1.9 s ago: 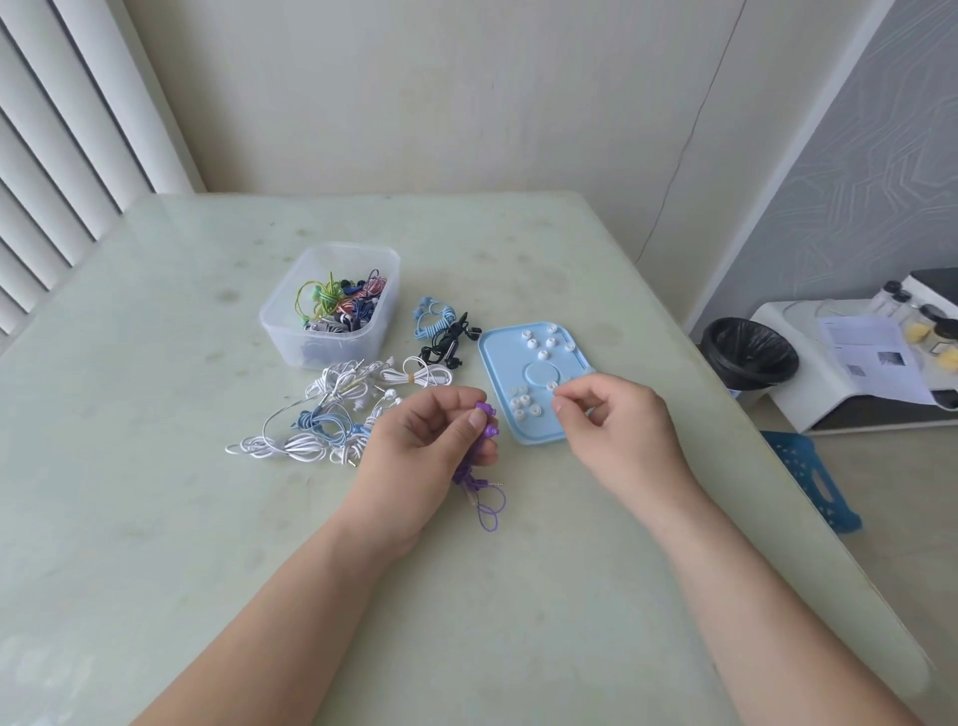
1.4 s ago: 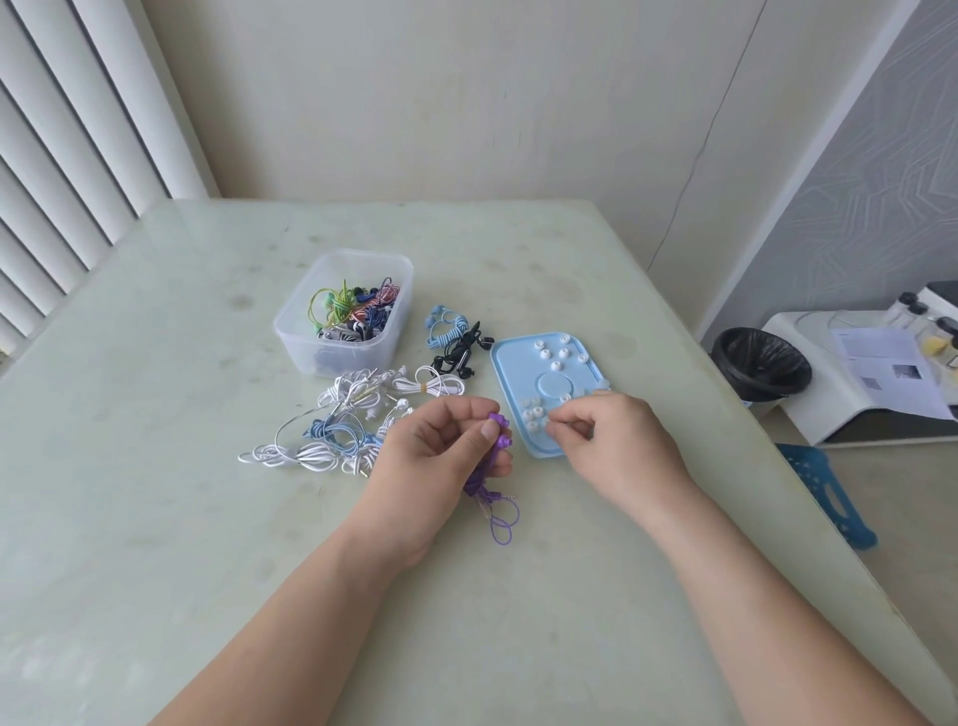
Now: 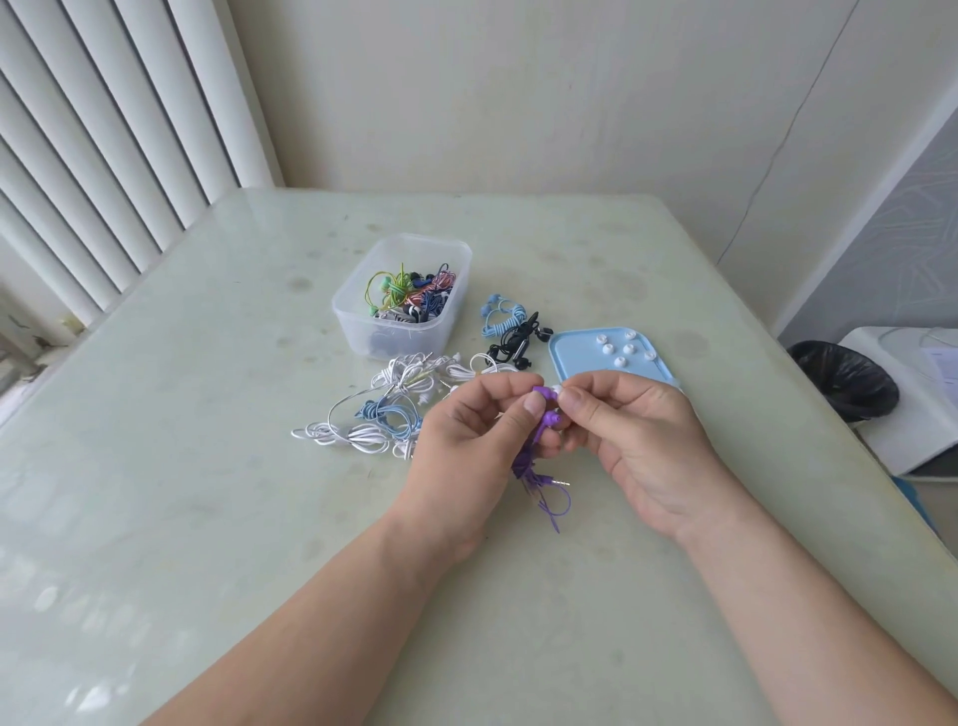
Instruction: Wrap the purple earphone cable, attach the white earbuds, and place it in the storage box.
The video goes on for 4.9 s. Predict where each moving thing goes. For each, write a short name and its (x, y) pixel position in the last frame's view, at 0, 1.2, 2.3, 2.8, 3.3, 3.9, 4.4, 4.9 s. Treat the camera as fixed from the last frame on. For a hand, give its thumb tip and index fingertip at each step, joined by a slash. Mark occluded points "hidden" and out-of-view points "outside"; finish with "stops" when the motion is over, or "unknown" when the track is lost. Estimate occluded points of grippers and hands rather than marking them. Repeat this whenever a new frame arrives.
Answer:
white ear tip: (557, 391) (542, 387) (535, 384) (539, 391) (545, 398) stops
left hand: (535, 404)/(542, 393) (524, 397)/(527, 390) (519, 395)/(520, 387) (527, 405)/(535, 391) stops
right hand: (563, 399)/(557, 397) (550, 395)/(543, 397) (552, 389)/(547, 379) (549, 399)/(542, 391) (556, 401)/(539, 386) (555, 404)/(548, 389) (555, 401)/(554, 397) (558, 405)/(551, 409)

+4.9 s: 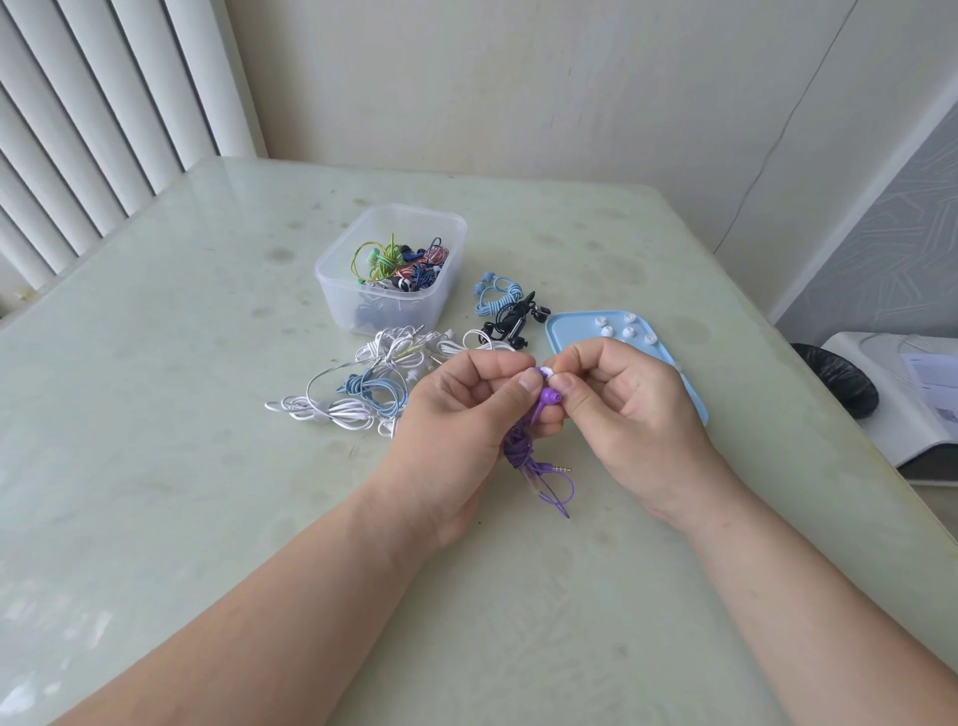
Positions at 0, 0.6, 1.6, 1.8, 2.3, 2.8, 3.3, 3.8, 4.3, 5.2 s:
white ear tip: (545, 371) (535, 361) (547, 369) (550, 370) (549, 367) (547, 367) (536, 364) (538, 363) (535, 361) (527, 356)
white ear tip: hidden hidden (593, 403) (592, 400) (571, 379) (566, 380) (562, 377) (563, 374) (557, 374) (549, 368)
left hand: (530, 385)/(532, 372) (521, 375)/(524, 364) (532, 385)/(538, 370) (540, 399)/(540, 370) (541, 401)/(539, 360) (544, 399)/(542, 360) (541, 394)/(538, 359) (541, 393)/(537, 361) (539, 389)/(533, 360) (537, 383)/(528, 359)
right hand: (558, 381)/(552, 385) (561, 376)/(548, 367) (632, 363)/(628, 362) (596, 407)/(598, 401) (580, 385)/(579, 376) (577, 396)/(567, 380) (574, 389)/(563, 379) (572, 390)/(568, 382) (561, 385)/(560, 385) (560, 383)/(557, 371)

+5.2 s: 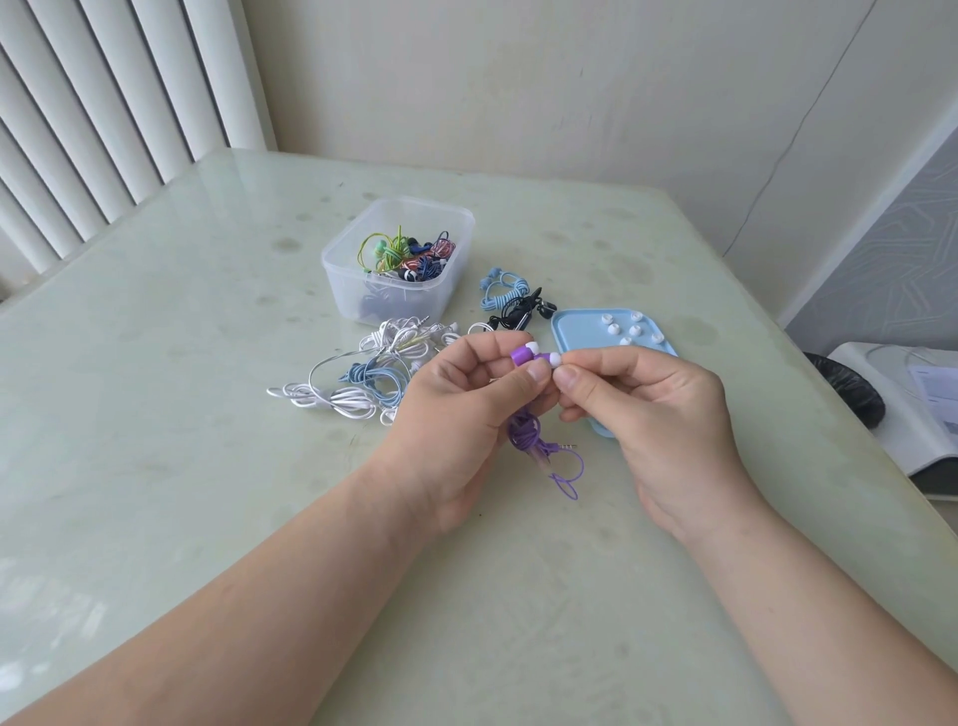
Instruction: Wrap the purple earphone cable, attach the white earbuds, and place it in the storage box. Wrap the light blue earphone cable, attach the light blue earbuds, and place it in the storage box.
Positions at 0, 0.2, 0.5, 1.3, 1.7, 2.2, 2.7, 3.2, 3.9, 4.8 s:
purple earphones: (525, 428) (528, 430) (529, 430) (530, 433) (509, 401) (543, 390) (505, 328) (416, 251) hidden hidden
light blue earphones: (376, 377) (376, 377) (376, 377) (376, 377) (376, 377) (376, 377) (376, 377) (376, 377) (376, 377) (325, 295)
white ear tip: (533, 347) (536, 349) (538, 350) (544, 354) (506, 316) (514, 356) hidden hidden hidden hidden
white ear tip: (555, 359) (560, 360) (562, 360) (564, 366) (535, 324) (533, 360) hidden hidden hidden hidden
left hand: (543, 375)/(534, 351) (545, 380)/(537, 351) (552, 379)/(540, 351) (550, 385)/(542, 356) (519, 351)/(511, 312) (522, 370)/(532, 359) (536, 346)/(506, 307) (419, 271)/(417, 266) (405, 252)/(417, 268) (373, 273)/(371, 267)
right hand: (566, 376)/(564, 363) (567, 371)/(570, 363) (569, 374)/(570, 366) (576, 366)/(561, 361) (541, 408)/(529, 378) (567, 368)/(569, 359) (553, 300)/(546, 293) (509, 213)/(497, 220) (457, 311)/(454, 319) (456, 343)/(450, 355)

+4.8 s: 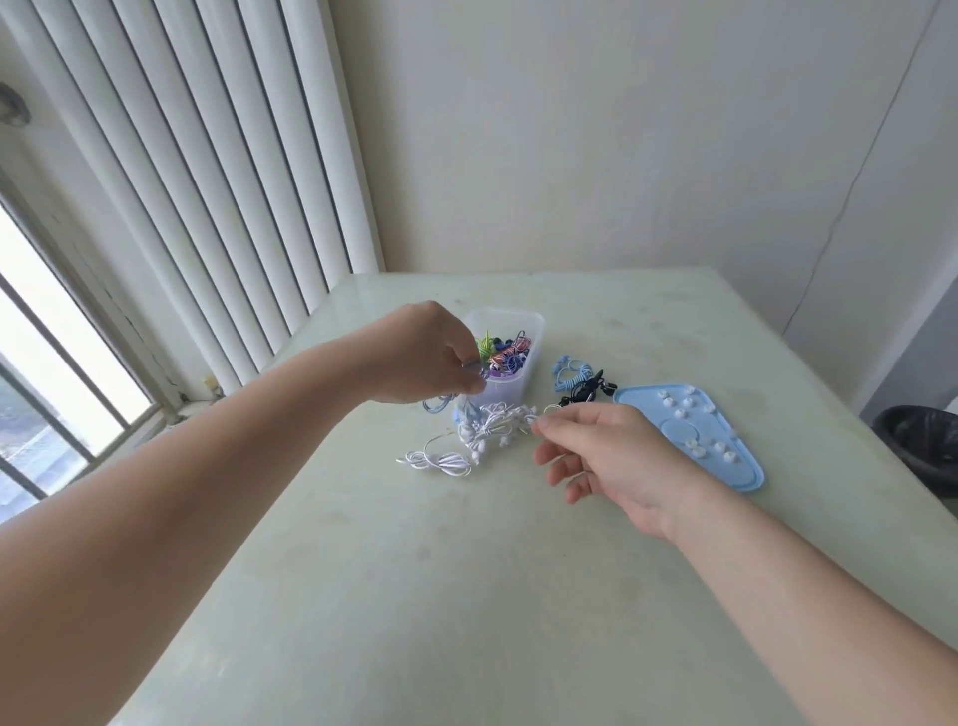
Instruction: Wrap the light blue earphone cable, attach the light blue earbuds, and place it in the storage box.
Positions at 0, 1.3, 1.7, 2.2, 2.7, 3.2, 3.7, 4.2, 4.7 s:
light blue earphones: (454, 400) (592, 438) (589, 443) (574, 466) (571, 457) (585, 478) (593, 473) (621, 439) (600, 502)
left hand: (480, 381)/(478, 376) (608, 393)/(622, 389) (623, 421)/(617, 428) (579, 396)/(591, 388) (587, 405)/(587, 399) (600, 427)/(605, 421) (600, 430)/(608, 425) (623, 441)/(624, 432) (606, 444)/(608, 440)
right hand: (538, 425)/(534, 433) (635, 433)/(616, 417) (626, 433)/(614, 428) (608, 468)/(599, 451) (625, 440)/(622, 436) (633, 444)/(620, 426) (641, 441)/(623, 441) (642, 451)/(633, 465) (702, 420)/(685, 411)

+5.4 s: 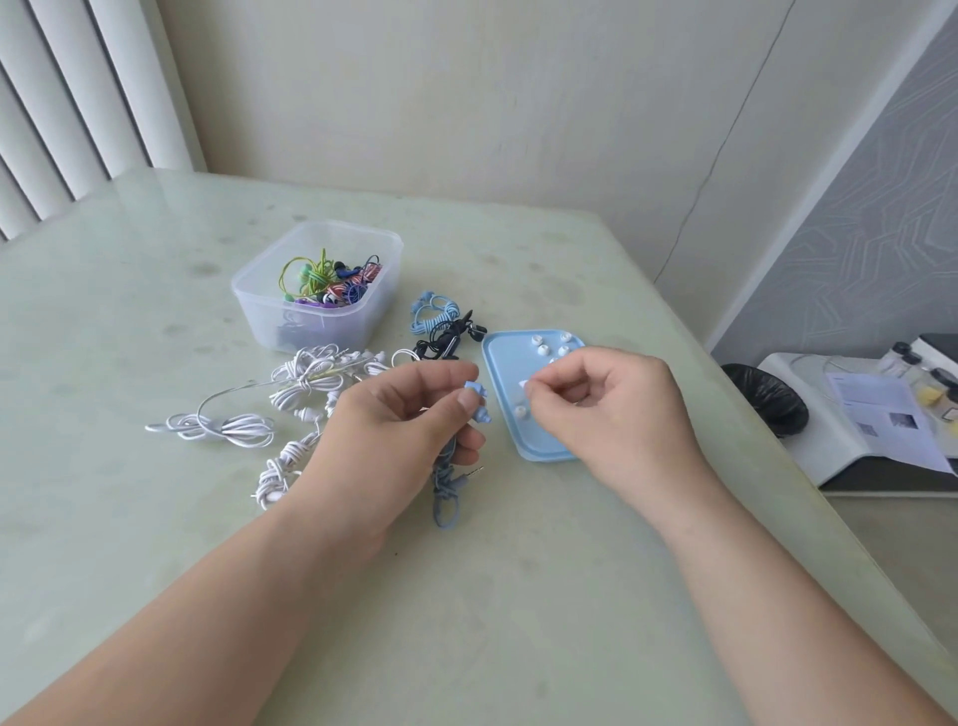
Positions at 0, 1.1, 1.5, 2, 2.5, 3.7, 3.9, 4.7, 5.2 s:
white ear tip: (525, 385) (493, 387) (477, 381) (474, 377) (491, 381) (488, 384) (489, 381) (480, 376) (492, 384)
right hand: (537, 392)/(538, 396) (501, 395)/(489, 391) (490, 403)/(474, 387) (494, 395)/(472, 381) (498, 395)/(496, 389) (495, 397)/(499, 396) (496, 391)/(496, 397) (499, 389)/(486, 382) (497, 393)/(495, 375)

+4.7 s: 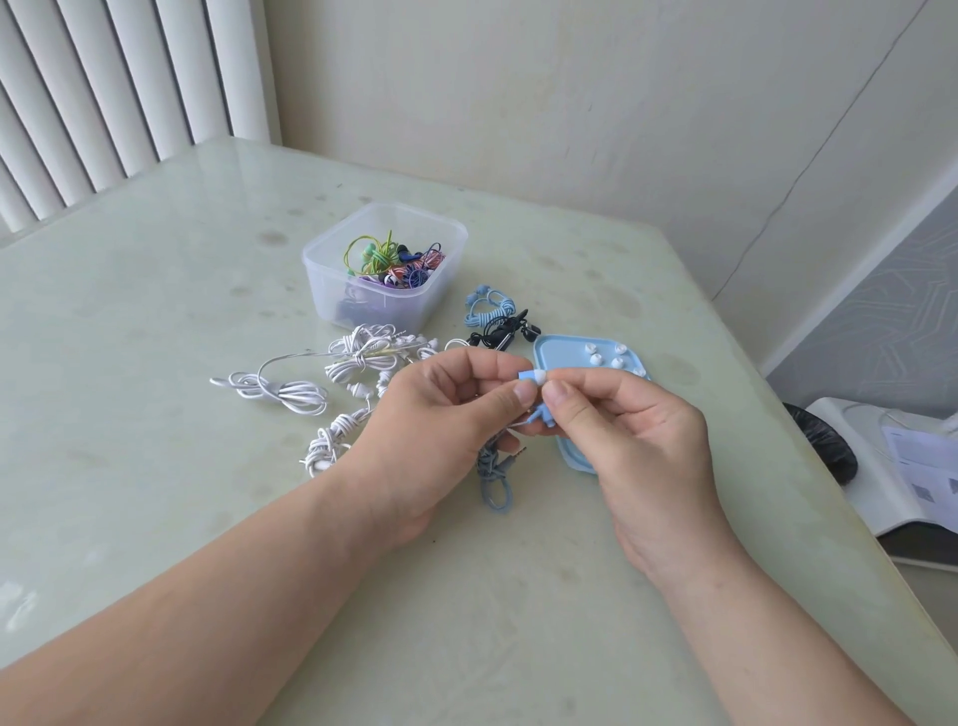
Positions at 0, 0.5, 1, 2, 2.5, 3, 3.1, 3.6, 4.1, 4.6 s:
light blue earphones: (494, 466) (496, 471) (490, 473) (492, 478) (492, 479) (491, 477) (491, 478) (492, 477) (504, 484) (503, 442)
white ear tip: (540, 376) (551, 385) (553, 395) (558, 408) (551, 401) (549, 399) (545, 402) (522, 418) (499, 433) hidden
white ear tip: hidden hidden hidden hidden hidden hidden hidden (571, 418) (572, 401) (542, 415)
left hand: (524, 393)/(528, 385) (530, 403)/(540, 395) (527, 406)/(541, 398) (532, 416)/(544, 409) (528, 410)/(542, 396) (530, 412)/(543, 401) (537, 404)/(544, 404) (528, 397)/(519, 406) (517, 469)/(521, 446) (514, 417)/(514, 385)
right hand: (558, 391)/(545, 383) (555, 396)/(556, 376) (560, 400)/(558, 380) (567, 412)/(556, 400) (556, 416)/(555, 407) (564, 402)/(562, 397) (565, 399)/(570, 396) (579, 413)/(583, 402) (583, 407)/(580, 415) (557, 415)/(537, 401)

